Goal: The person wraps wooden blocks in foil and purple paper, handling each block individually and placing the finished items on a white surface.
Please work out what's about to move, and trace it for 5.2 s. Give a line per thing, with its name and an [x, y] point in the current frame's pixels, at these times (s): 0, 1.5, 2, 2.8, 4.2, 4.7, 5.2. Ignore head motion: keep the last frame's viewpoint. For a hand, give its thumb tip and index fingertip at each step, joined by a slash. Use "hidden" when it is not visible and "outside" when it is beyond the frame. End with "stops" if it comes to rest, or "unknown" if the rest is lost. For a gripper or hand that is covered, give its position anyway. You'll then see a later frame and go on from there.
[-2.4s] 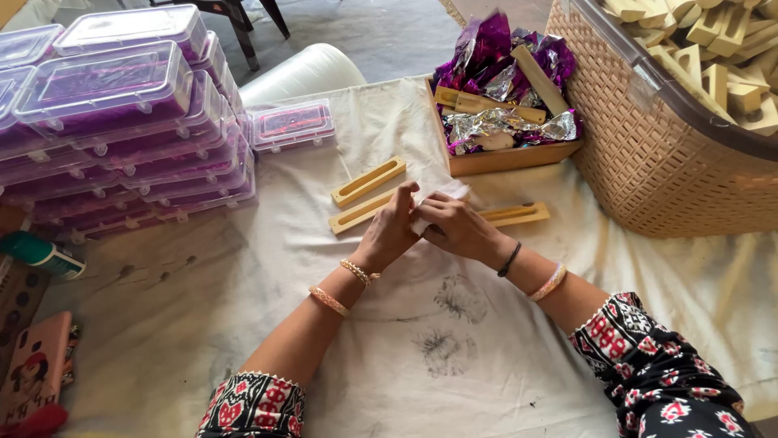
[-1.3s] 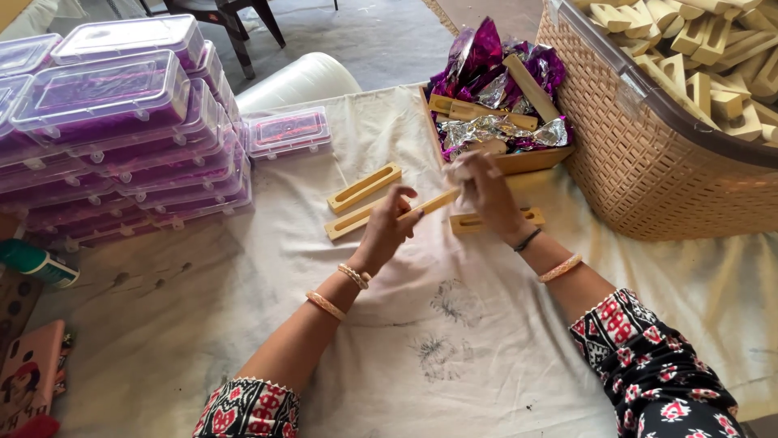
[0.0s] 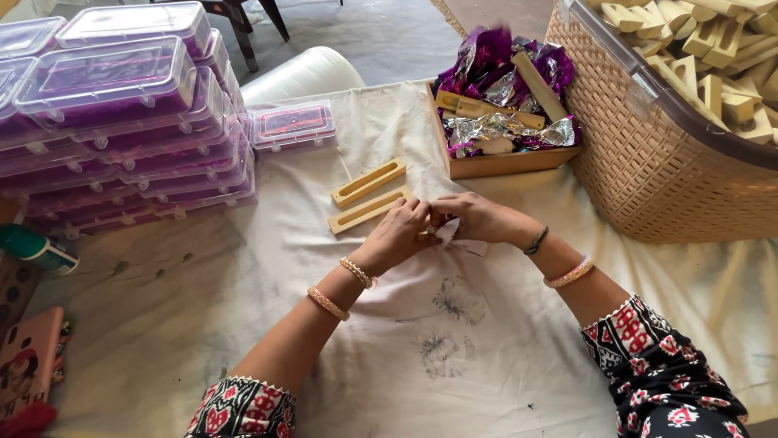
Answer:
slotted wooden block: hidden [467, 215] [439, 182] [421, 205] [426, 222] stops
white wiping cloth: [455, 235] [489, 200] [476, 188] [552, 187] stops
left hand: [439, 241]/[430, 214] [437, 223]/[427, 215] [412, 188]/[413, 192] [397, 209]/[394, 204] [352, 200]/[342, 186] [348, 203]/[341, 185] [362, 212]/[364, 201]
right hand: [444, 239]/[427, 219] [500, 205]/[491, 194] [475, 178]/[470, 173] [446, 210]/[441, 185] [443, 219]/[434, 195] unknown

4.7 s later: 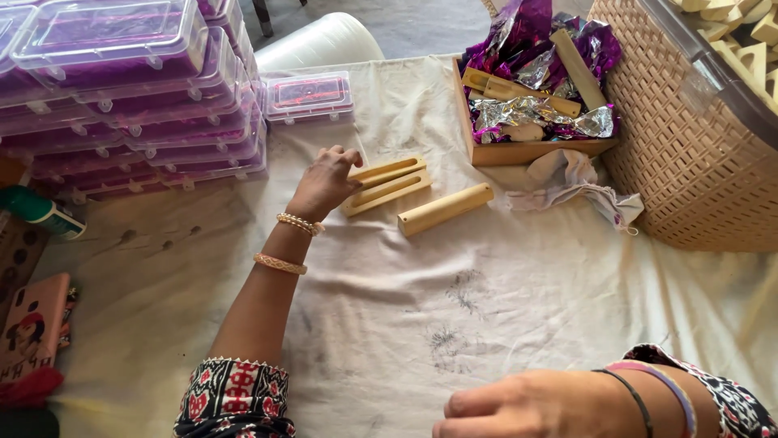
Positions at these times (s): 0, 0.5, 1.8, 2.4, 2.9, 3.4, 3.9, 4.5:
slotted wooden block: [385, 170] [393, 167] [397, 172] [405, 169] [383, 169] stops
slotted wooden block: [387, 192] [400, 184] [415, 179] [417, 181] [414, 171] stops
left hand: [363, 185]/[357, 166] [377, 196]/[379, 184] [374, 190]/[376, 168] [402, 167]/[403, 141] [485, 89]/[491, 79] [504, 60]/[503, 59] [495, 53]/[491, 41] [489, 47]/[492, 35]

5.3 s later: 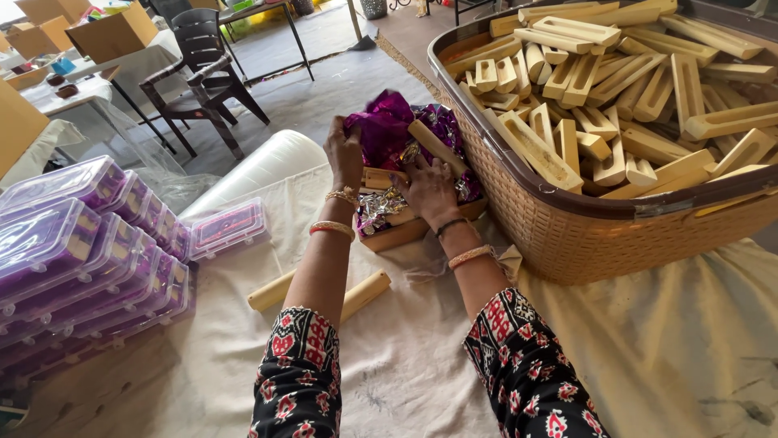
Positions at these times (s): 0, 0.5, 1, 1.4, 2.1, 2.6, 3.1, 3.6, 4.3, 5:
purple and silver foil sheet: [383, 124] [378, 127] [371, 131] [366, 116] [289, 235] [289, 309] [289, 316] [282, 331] [308, 364] [307, 370]
left hand: [358, 125]/[353, 124] [348, 123]/[348, 120] [342, 118]/[339, 110] [330, 69]/[327, 71] [331, 204]/[326, 192] [308, 266]/[312, 249] [314, 288]/[302, 264] [317, 292]/[269, 260] [307, 286]/[296, 260] [351, 347]/[339, 300]
right hand: [390, 175]/[405, 163] [392, 176]/[407, 165] [392, 176]/[408, 168] [394, 179]/[409, 174] [378, 176]/[391, 156] [327, 255]/[317, 243] [364, 249]/[353, 235] [343, 290]/[336, 278] [350, 296]/[340, 273] [370, 292]/[351, 277]

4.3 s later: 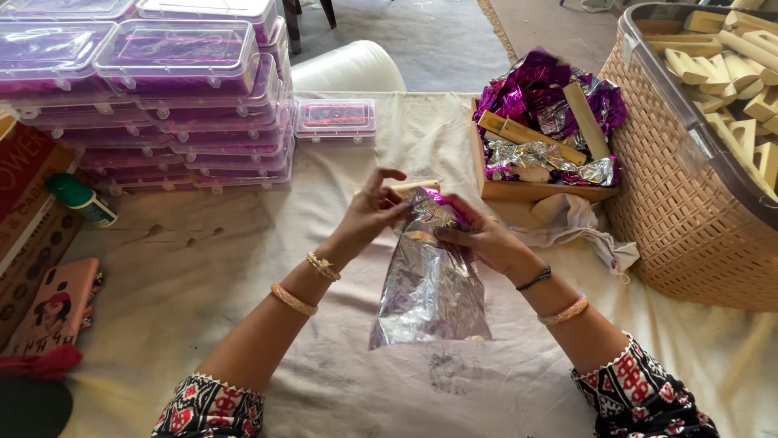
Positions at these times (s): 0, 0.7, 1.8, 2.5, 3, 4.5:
slotted wooden block: hidden hidden [484, 211] [410, 265] [418, 262] [419, 269]
slotted wooden block: hidden hidden [486, 203] [410, 258] [418, 255] [419, 261]
purple and silver foil sheet: [430, 274] [420, 280] [417, 279] [408, 274] [410, 234] [416, 276]
left hand: [410, 208]/[406, 179] [432, 277]/[434, 231] [414, 283]/[418, 227] [373, 269]/[389, 235] [380, 262]/[380, 247] [376, 283]/[392, 244]
right hand: [444, 231]/[435, 207] [457, 234]/[441, 215] [506, 231]/[505, 207] [432, 273]/[426, 249] [451, 271]/[439, 248] [450, 272]/[431, 246]

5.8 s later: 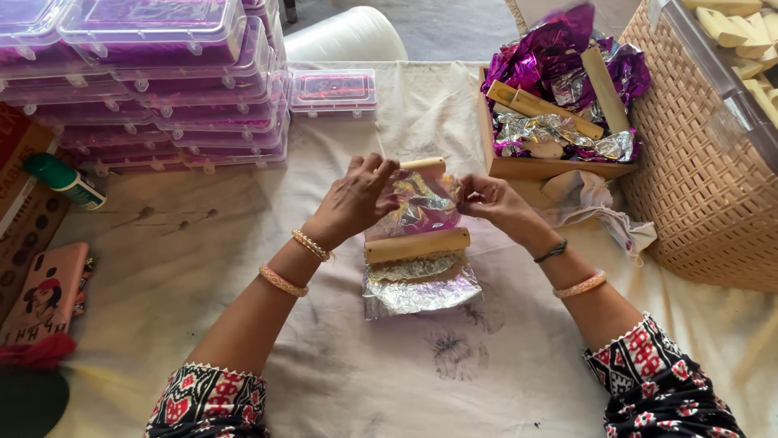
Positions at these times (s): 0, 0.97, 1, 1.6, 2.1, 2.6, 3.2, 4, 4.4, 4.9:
purple and silver foil sheet: [421, 234] [420, 263] [420, 263] [421, 266] [416, 257] [414, 261] [417, 259] [425, 262] [423, 265] [420, 270]
left hand: [401, 208]/[396, 168] [379, 261]/[390, 253] [377, 262]/[388, 253] [378, 262]/[390, 252] [380, 255]/[387, 240] [377, 252]/[386, 237] [379, 257]/[399, 240] [386, 269]/[416, 242] [390, 269]/[398, 258] [400, 280]/[374, 277]
right hand: [460, 209]/[456, 190] [459, 252]/[449, 245] [459, 252]/[449, 244] [467, 252]/[468, 231] [458, 233]/[474, 234] [455, 252]/[450, 264] [445, 256]/[439, 219] [450, 265]/[442, 216] [462, 258]/[455, 251] [446, 257]/[451, 253]

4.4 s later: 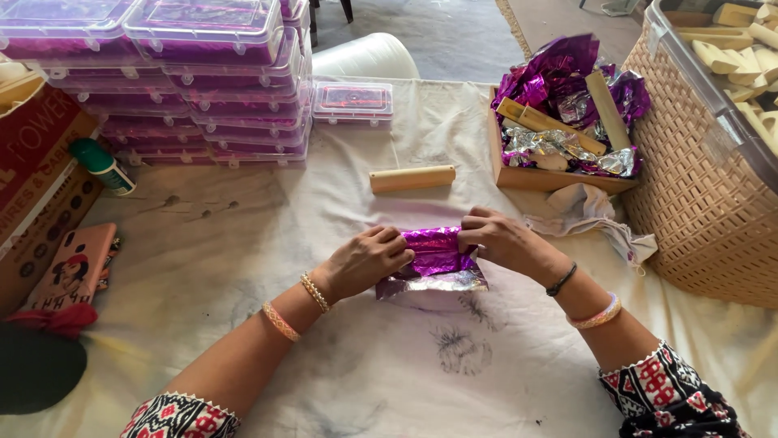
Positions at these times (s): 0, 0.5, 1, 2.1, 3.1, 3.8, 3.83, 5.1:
left hand: [400, 261]/[409, 251] [409, 270]/[385, 267] [396, 251]/[401, 243] [389, 247]/[402, 235] [383, 265]/[401, 246] [398, 261]/[399, 246] stops
right hand: [468, 253]/[462, 246] [454, 250]/[458, 248] [454, 254]/[453, 231] [464, 246]/[456, 223] [467, 249]/[455, 230] [463, 245]/[451, 220] stops

